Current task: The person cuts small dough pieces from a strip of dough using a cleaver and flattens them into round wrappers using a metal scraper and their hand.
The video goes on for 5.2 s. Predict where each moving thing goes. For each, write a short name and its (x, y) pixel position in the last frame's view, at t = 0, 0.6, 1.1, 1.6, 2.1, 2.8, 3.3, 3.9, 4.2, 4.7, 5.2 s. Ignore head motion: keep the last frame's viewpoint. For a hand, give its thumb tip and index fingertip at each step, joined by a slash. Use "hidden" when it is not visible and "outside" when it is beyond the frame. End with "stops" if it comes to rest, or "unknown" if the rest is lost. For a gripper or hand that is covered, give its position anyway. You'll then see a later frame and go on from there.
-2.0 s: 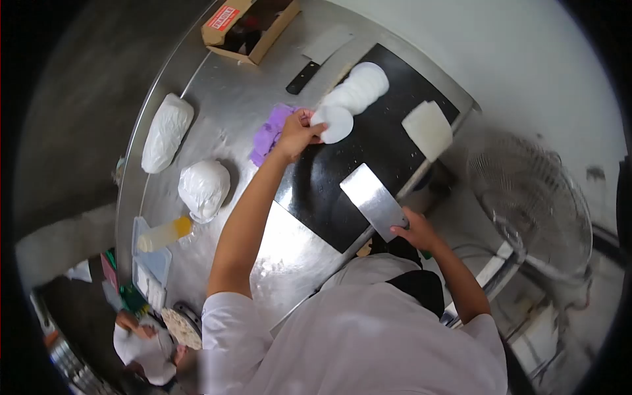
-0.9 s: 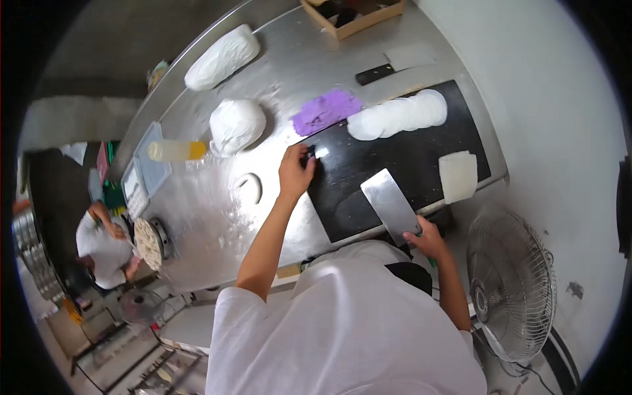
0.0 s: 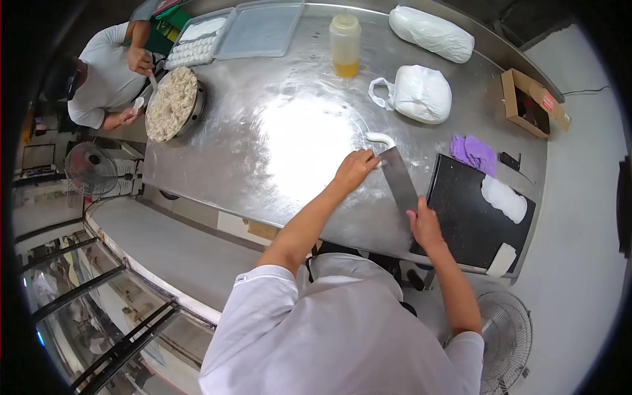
green-handled cleaver: (401, 186) (469, 282) (482, 291) (505, 268) (489, 273) (441, 267) (458, 257) (442, 258) (459, 255) stops
left hand: (375, 166)/(376, 161) (455, 237)/(459, 234) (462, 246)/(470, 234) (462, 269)/(476, 242) (467, 273)/(480, 251) (461, 263)/(482, 243) (464, 258)/(491, 247) (449, 263)/(473, 258) (462, 261)/(486, 260) (464, 264)/(490, 256) (463, 263)/(488, 253)
right hand: (409, 211)/(418, 204) (456, 298)/(457, 297) (472, 303)/(472, 300) (501, 277)/(491, 282) (485, 280)/(475, 288) (438, 271)/(434, 273) (446, 266)/(457, 269) (428, 264)/(441, 268) (439, 260)/(452, 265) (446, 270)/(461, 268) (447, 275)/(462, 268)

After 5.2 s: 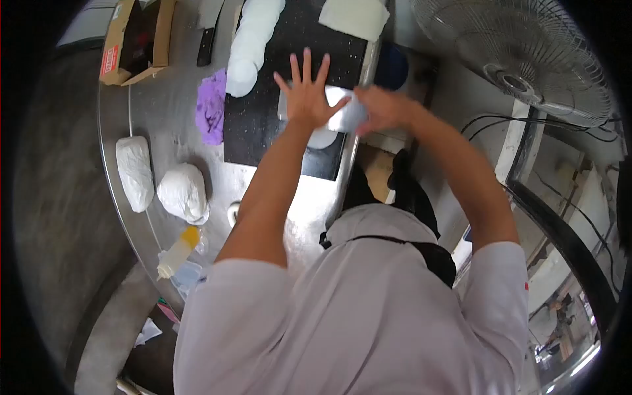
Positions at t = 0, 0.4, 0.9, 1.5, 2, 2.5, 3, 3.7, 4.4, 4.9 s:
green-handled cleaver: (340, 111) (343, 99) (372, 108) (390, 89) (393, 90) (366, 84) (316, 185) (324, 160) (285, 126) (276, 126)
small white dough piece / wrapper: (322, 136) (322, 136) (322, 136) (322, 136) (322, 136) (322, 136) (319, 132) (326, 128) (298, 120) (295, 124)
left hand: (350, 99)/(329, 57) (351, 89)/(322, 44) (354, 101)/(332, 55) (364, 91)/(351, 44) (344, 93)/(351, 47) (339, 72)/(333, 29) (311, 122)/(316, 119) (319, 127)/(315, 112) (302, 126)/(284, 121) (296, 126)/(279, 120)
right hand: (363, 133)/(360, 97) (364, 121)/(361, 86) (364, 132)/(361, 95) (365, 131)/(369, 98) (348, 127)/(359, 95) (347, 78)/(354, 58) (350, 165)/(354, 143) (376, 160)/(371, 141) (365, 120)/(359, 102) (362, 117)/(353, 100)

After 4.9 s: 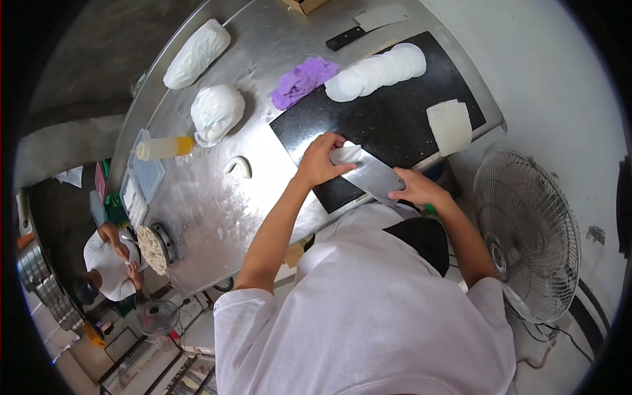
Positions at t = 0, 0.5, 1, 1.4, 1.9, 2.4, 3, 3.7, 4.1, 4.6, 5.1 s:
green-handled cleaver: (376, 179) (373, 177) (350, 162) stops
small white dough piece / wrapper: (345, 155) (345, 149) (313, 127) (312, 132) (325, 138) (334, 158) (345, 150) (333, 146) (333, 147) (344, 151) (369, 143)
left hand: (348, 160)/(343, 145) (336, 141)/(334, 138) (306, 122)/(307, 116) (315, 131)/(308, 122) (328, 139)/(316, 131) (318, 157)/(319, 140) (333, 152)/(335, 147) (331, 152)/(329, 145) (319, 154)/(316, 145) (332, 152)/(333, 140) (351, 138)/(358, 135)
right hand: (391, 196)/(395, 179) (393, 198)/(395, 181) (376, 167)/(367, 145) (361, 154)/(355, 132) (333, 136)/(336, 124) (340, 151)/(334, 138) (345, 143)/(339, 128) (341, 156)/(333, 133) (353, 148)/(338, 125) (358, 154)/(335, 130) (386, 149)/(367, 123)

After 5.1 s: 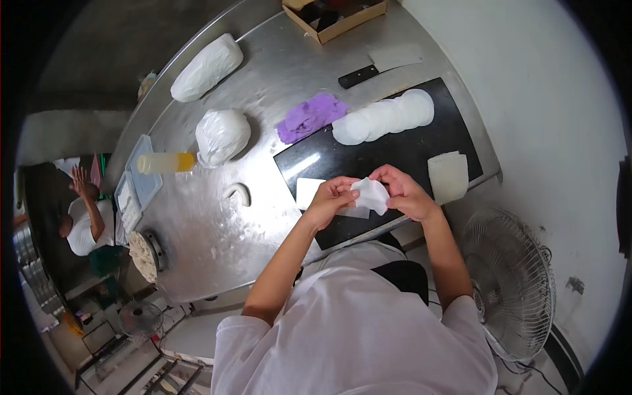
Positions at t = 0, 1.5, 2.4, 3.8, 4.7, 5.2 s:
small white dough piece / wrapper: (370, 196) (341, 134) (341, 134) hidden hidden hidden
overlapping stack of white wrappers: (384, 117) (380, 121) (389, 115) (331, 131) (207, 250) (238, 234)
left hand: (353, 187)/(360, 184) (323, 124)/(318, 118) (276, 214)/(265, 201) (282, 210)/(274, 199) (225, 251)/(248, 240) (190, 256)/(198, 241)
right hand: (386, 206)/(371, 179) (429, 102)/(441, 89) (426, 89)/(431, 87) (323, 138)/(316, 106) (166, 273)/(166, 257) (206, 253)/(205, 234)

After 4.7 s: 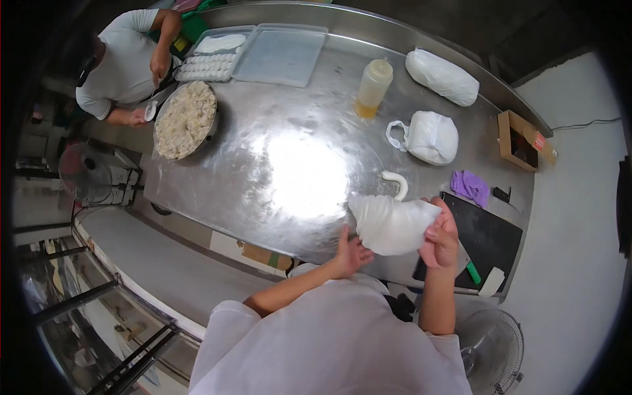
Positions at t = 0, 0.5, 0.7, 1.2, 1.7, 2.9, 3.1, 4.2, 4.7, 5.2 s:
green-handled cleaver: (461, 257) (461, 257) (461, 257) (461, 257) (461, 257) (421, 229) (378, 217) (436, 244) (475, 315) (497, 307)
white dough strip: (401, 182) (401, 182) (401, 182) (401, 182) (401, 182) (352, 192) (351, 200) (358, 189) stops
overlapping stack of white wrappers: (394, 223) (377, 219) (357, 212) (287, 45) (289, 44) (289, 44) (289, 44) (289, 44) (289, 44) hidden
small white dough piece / wrapper: hidden hidden hidden hidden hidden hidden hidden (378, 211) (430, 267) (426, 266)
left hand: (345, 221)/(371, 228) (350, 205)/(358, 196) (334, 204)/(329, 191) (261, 30)/(261, 27) (327, 132)/(325, 124) (326, 212)/(338, 202) (335, 209)/(337, 203) (387, 214)/(392, 209) (443, 271)/(455, 266) (452, 292)/(470, 272)
right hand: (427, 232)/(430, 213) (421, 234)/(417, 212) (397, 224)/(396, 205) (328, 30)/(341, 27) (366, 209)/(370, 196) (427, 261)/(426, 251) (395, 245)/(399, 240) (430, 270)/(427, 268) (467, 327)/(463, 326) (492, 317)/(487, 313)

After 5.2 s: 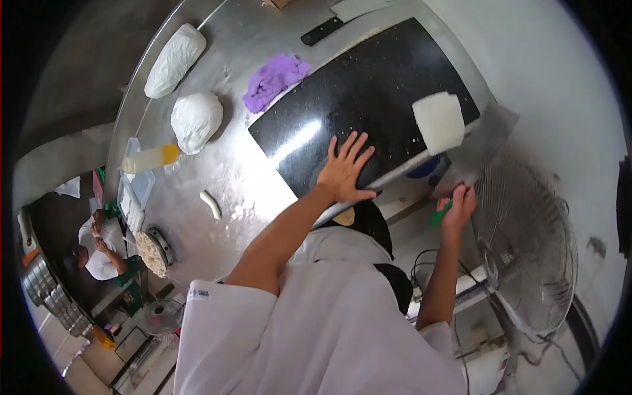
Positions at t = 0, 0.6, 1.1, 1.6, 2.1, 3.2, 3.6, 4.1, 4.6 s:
green-handled cleaver: (473, 155) (448, 138) (411, 246) (342, 200) (344, 200) (349, 196) (346, 199) (352, 195) (358, 192)
left hand: (371, 194)/(372, 150) (364, 214)/(371, 179) (369, 182)/(358, 145) (349, 196)/(346, 155) (355, 184)/(361, 143) (357, 197)/(383, 164) (354, 200)/(382, 166) (356, 206)/(384, 171) (368, 196)/(389, 156)
right hand: (463, 183)/(455, 180) (449, 158)/(449, 176) (403, 261)/(396, 266) (341, 214)/(362, 204) (341, 217)/(365, 200) (338, 210)/(365, 197) (340, 212)/(365, 197) (345, 217)/(372, 203) (352, 218)/(377, 199)

